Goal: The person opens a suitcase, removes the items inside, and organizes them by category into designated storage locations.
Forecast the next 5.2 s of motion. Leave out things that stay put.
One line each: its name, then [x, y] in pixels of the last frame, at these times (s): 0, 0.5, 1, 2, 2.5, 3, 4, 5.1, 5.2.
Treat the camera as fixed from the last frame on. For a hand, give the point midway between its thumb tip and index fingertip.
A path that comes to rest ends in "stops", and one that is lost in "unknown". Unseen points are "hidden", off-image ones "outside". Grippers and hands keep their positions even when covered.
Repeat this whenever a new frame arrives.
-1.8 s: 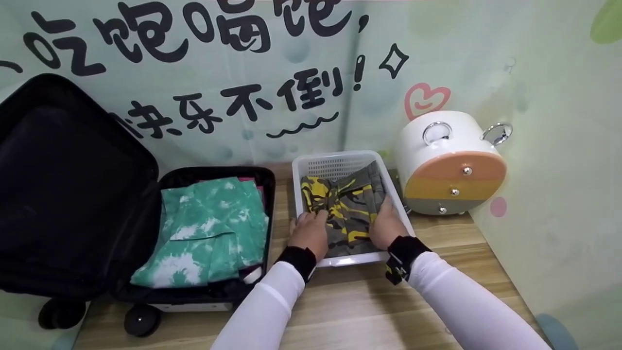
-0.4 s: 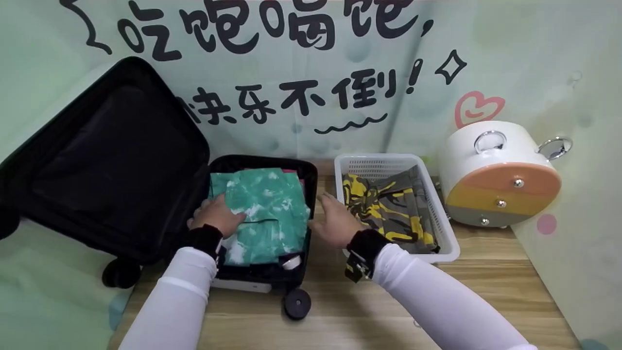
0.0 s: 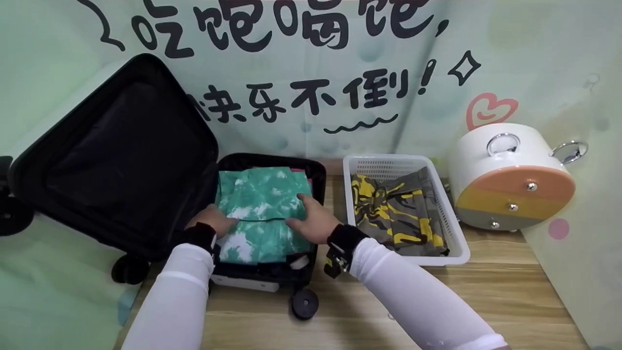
left hand: [225, 209] [231, 219] [234, 219] [232, 221] [225, 213] [231, 218] [230, 216] [235, 204] [234, 200]
right hand: [293, 198] [292, 194] [292, 198] [283, 199] [275, 198] [268, 203] [274, 203] [281, 206] [282, 202]

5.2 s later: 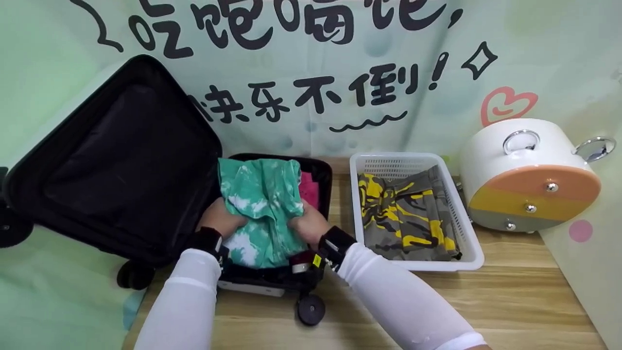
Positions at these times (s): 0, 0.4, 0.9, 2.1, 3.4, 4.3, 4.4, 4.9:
green tie-dye garment: [261, 211] [278, 200] [331, 183] [409, 188] [406, 212] stops
left hand: [238, 203] [249, 191] [297, 175] [373, 181] [371, 209] stops
right hand: [287, 205] [305, 193] [361, 180] [442, 181] [438, 207] stops

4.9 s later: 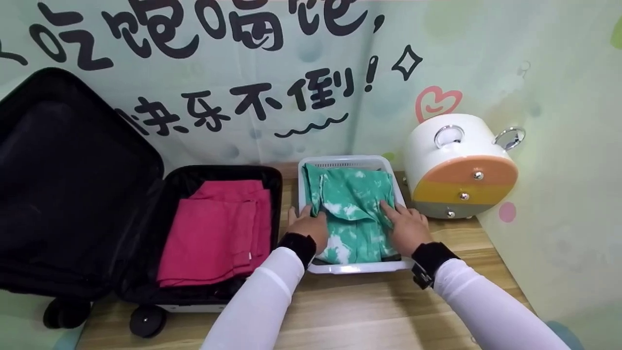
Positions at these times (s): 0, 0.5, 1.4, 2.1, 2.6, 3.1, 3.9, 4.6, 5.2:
pink folded garment: [217, 233] [217, 233] [217, 233] [215, 231] [216, 230] [218, 229] [218, 228] [221, 219] [253, 199]
right hand: [384, 207] [382, 205] [252, 216] [238, 230] [235, 240] [244, 229] [240, 231] [246, 208] [278, 187]

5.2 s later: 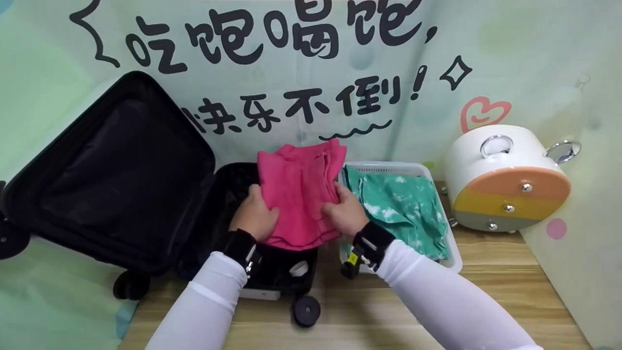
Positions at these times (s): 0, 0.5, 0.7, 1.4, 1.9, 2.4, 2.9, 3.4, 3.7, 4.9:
pink folded garment: [300, 195] [350, 190] [368, 192] [391, 209] [391, 212] stops
left hand: [268, 193] [319, 187] [337, 189] [361, 203] [358, 202] [360, 209] [364, 213] unknown
right hand: [324, 186] [376, 182] [395, 186] [423, 201] [423, 201] [418, 210] [418, 213] [417, 214] [416, 215] [463, 201]

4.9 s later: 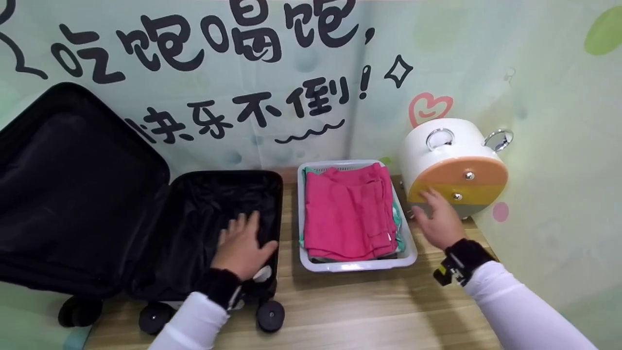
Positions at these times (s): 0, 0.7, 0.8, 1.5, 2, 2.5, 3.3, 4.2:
orange organizer drawer: [463, 171] [463, 171] [463, 171] [462, 170] [462, 169] [462, 171] [466, 176] [469, 184]
left hand: [264, 219] [207, 238] unknown
right hand: [414, 193] [464, 171] [465, 170] [461, 171] [464, 168] [465, 167] [469, 176] [473, 187]

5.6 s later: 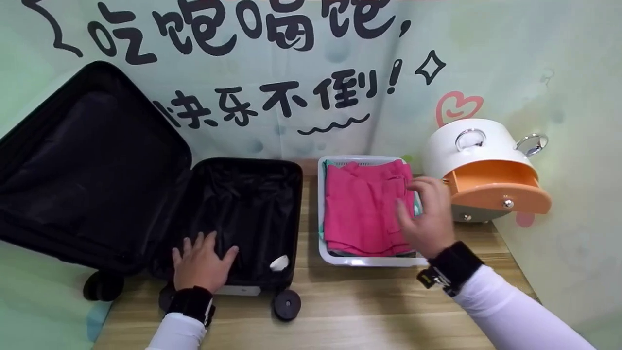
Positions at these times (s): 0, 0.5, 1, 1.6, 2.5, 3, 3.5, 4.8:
small silver-lidded cosmetic jar: [279, 263] [279, 263] hidden hidden hidden [278, 240] [404, 166] [479, 182]
right hand: [401, 187] [308, 211] [265, 248] [273, 262] [280, 266] [273, 230] [403, 154] [480, 171]

